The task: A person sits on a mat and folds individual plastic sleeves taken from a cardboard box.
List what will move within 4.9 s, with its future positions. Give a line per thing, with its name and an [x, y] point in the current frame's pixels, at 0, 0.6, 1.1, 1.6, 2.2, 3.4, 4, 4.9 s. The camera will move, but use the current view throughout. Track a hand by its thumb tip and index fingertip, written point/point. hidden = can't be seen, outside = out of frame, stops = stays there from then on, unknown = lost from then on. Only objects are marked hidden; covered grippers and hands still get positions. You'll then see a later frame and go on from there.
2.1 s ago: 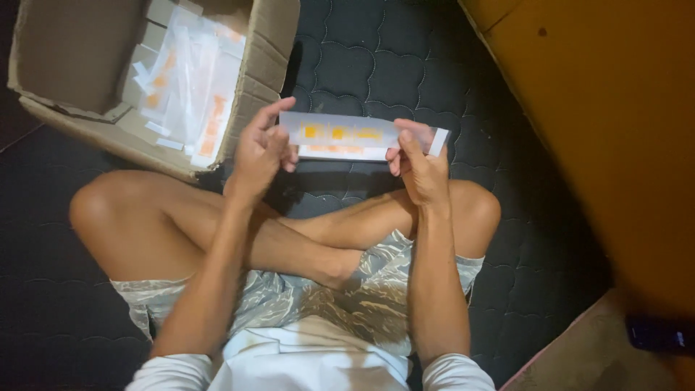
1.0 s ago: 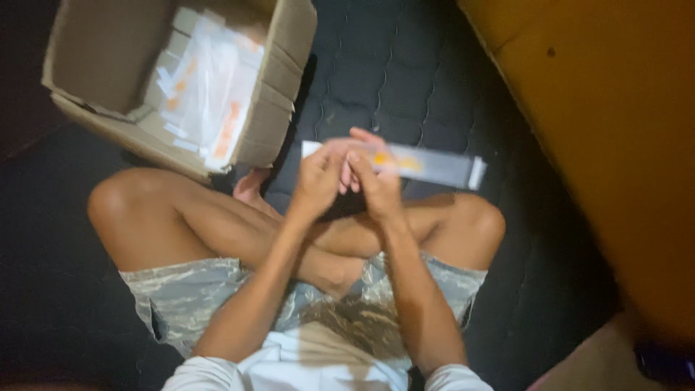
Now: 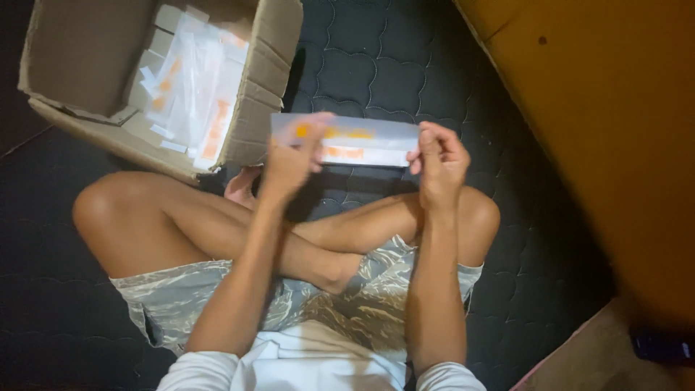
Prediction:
translucent plastic sleeve with orange print: [356, 134] [352, 133] [350, 132] [345, 170] [360, 180] [301, 142] [335, 146] [351, 141]
left hand: [323, 125]/[332, 122] [276, 120]/[302, 121] [277, 119]/[290, 113] [311, 145]/[327, 143] [354, 141]/[348, 133] [281, 86]/[292, 78] [330, 136]/[345, 102] [304, 161]/[305, 143]
right hand: [424, 133]/[423, 124] [424, 132]/[420, 122] [424, 132]/[420, 124] [389, 139]/[376, 125] [360, 141]/[357, 138] [326, 189]/[324, 192] [370, 153]/[350, 149] [427, 133]/[419, 131]

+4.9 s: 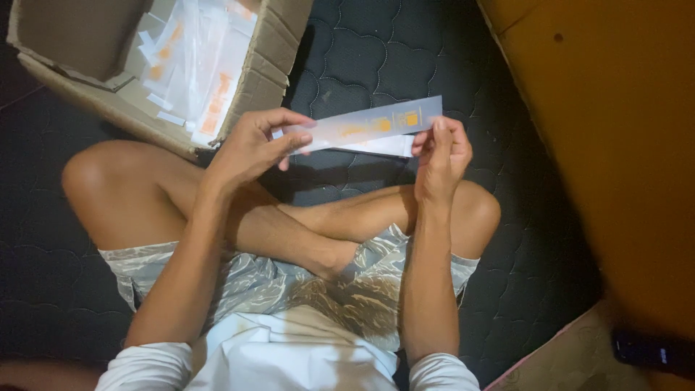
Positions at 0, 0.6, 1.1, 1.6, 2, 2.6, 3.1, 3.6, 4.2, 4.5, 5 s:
translucent plastic sleeve with orange print: [361, 125] [363, 129] [344, 134] [384, 100] [383, 97] [353, 137] [342, 156] [365, 135] [364, 138] [364, 140] [358, 139]
left hand: [311, 142]/[312, 123] [323, 136]/[329, 117] [297, 129]/[299, 114] [332, 140]/[333, 127] [324, 128]/[323, 98] [303, 118]/[311, 104] [347, 159]/[353, 159] [337, 154]/[350, 110] [331, 147]/[338, 123] [332, 146]/[334, 120] [325, 149]/[333, 122]
right hand: [439, 122]/[430, 120] [396, 166]/[370, 114] [399, 134]/[400, 123] [386, 129]/[391, 111] [383, 131]/[373, 126] [404, 137]/[411, 104] [410, 145]/[393, 107] [412, 120]/[416, 110] [410, 139]/[409, 134] [408, 134]/[420, 118] [384, 157]/[383, 129]

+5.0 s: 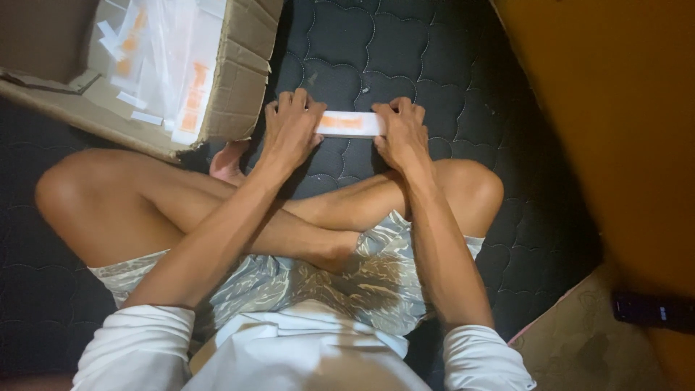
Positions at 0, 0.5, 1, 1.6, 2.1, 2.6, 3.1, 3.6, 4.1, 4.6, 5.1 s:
translucent plastic sleeve with orange print: hidden hidden hidden [209, 47] [141, 13] [366, 120] [358, 154] [360, 128] [370, 117] [354, 115] [320, 123]
left hand: [316, 138]/[322, 109] [314, 137]/[322, 107] [212, 77]/[216, 59] [224, 91]/[215, 77] [203, 62]/[194, 70] [329, 147]/[331, 140] [381, 144]/[380, 146] [305, 141]/[313, 139] [310, 113]/[320, 108] [287, 111]/[294, 104] [364, 129]/[363, 106]
right hand: [378, 141]/[375, 111] [376, 144]/[375, 113] [209, 79]/[252, 18] [247, 105]/[276, 30] [244, 102]/[274, 30] [408, 108]/[395, 93] [384, 129]/[380, 125] [425, 104]/[421, 101] [383, 122]/[378, 90] [401, 107]/[396, 89] [371, 120]/[370, 106]

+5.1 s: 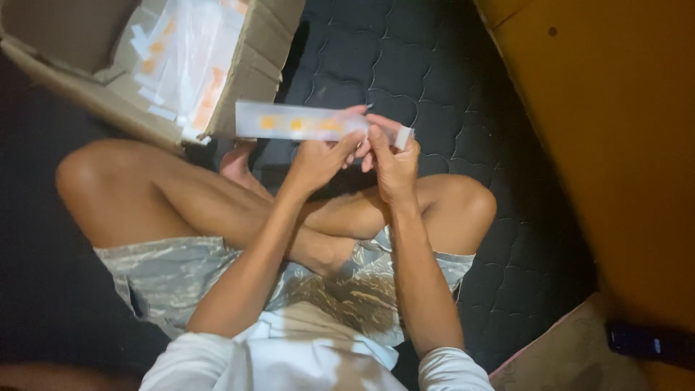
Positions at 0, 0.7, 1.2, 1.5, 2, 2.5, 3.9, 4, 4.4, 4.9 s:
translucent plastic sleeve with orange print: [324, 126] [326, 117] [342, 155] [316, 129] [308, 149] [342, 149] [339, 154] [327, 147] [342, 146] [355, 126]
left hand: [365, 133]/[365, 113] [254, 62]/[279, 50] [349, 98]/[347, 129] [297, 40]/[320, 51] [325, 129]/[336, 84] [318, 160]/[324, 166] [346, 145]/[343, 143] [337, 125]/[334, 139] [339, 159]/[339, 146] [306, 124]/[306, 121]
right hand: [371, 126]/[371, 114] [358, 148]/[348, 161] [348, 112]/[365, 143] [332, 174]/[330, 195] [357, 141]/[345, 128] [401, 122]/[398, 115] [334, 149]/[329, 145] [342, 148]/[343, 129] [394, 106]/[385, 115] [423, 124]/[427, 114]

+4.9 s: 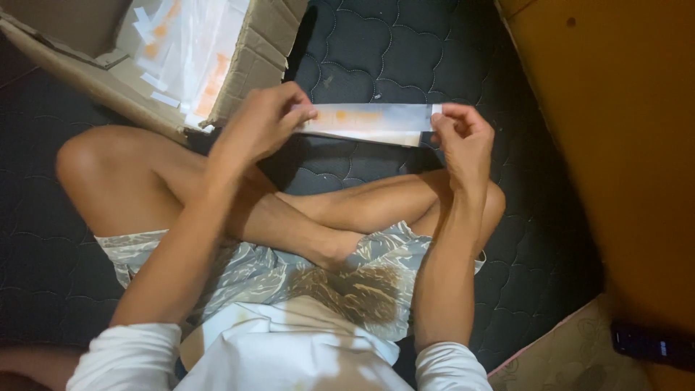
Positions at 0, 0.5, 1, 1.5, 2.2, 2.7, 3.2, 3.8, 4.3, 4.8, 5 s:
translucent plastic sleeve with orange print: hidden hidden hidden hidden hidden [248, 35] [311, 22] [381, 119] [372, 138] [374, 118] [397, 123]
left hand: [313, 113]/[313, 111] [330, 130]/[328, 107] [330, 139]/[340, 110] [342, 138]/[343, 105] [254, 94]/[241, 74] [237, 72]/[237, 78] [284, 102]/[306, 65] [335, 150]/[349, 99] [371, 141]/[379, 139] [306, 116]/[315, 113] [329, 121]/[338, 117]
right hand: [434, 116]/[439, 106] [420, 133]/[420, 129] [397, 149]/[401, 108] [396, 146]/[402, 104] [236, 86]/[283, 17] [250, 90]/[290, 17] [320, 109]/[353, 48] [419, 107]/[414, 107] [399, 117]/[390, 118] [449, 102]/[422, 100] [381, 128]/[380, 100]

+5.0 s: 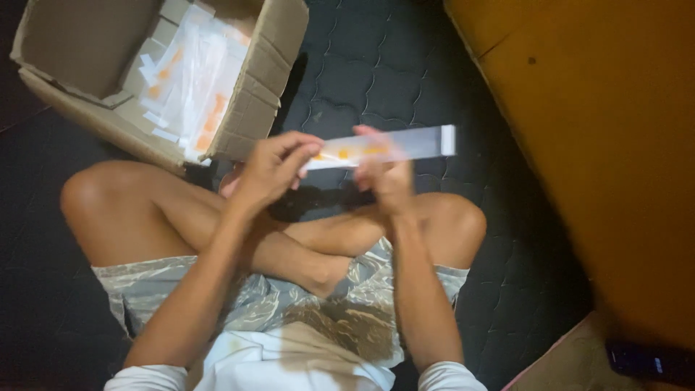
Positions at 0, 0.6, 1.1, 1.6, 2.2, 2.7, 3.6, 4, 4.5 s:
translucent plastic sleeve with orange print: [377, 148] [347, 145] [311, 142] [333, 130] [325, 179] [334, 180] [326, 167] [327, 165] [325, 178]
left hand: [315, 147]/[324, 143] [287, 141]/[293, 131] [338, 132]/[361, 132] [253, 104]/[279, 98] [344, 160]/[347, 132] [346, 168]/[346, 170] [306, 151]/[328, 147] [331, 162]/[337, 139] [337, 143]/[347, 139]
right hand: [363, 152]/[362, 128] [405, 135]/[402, 129] [378, 139]/[377, 133] [394, 141]/[392, 137] [329, 156]/[332, 164] [344, 151]/[342, 150] [348, 163]/[339, 135] [322, 164]/[321, 174] [324, 154]/[319, 164]

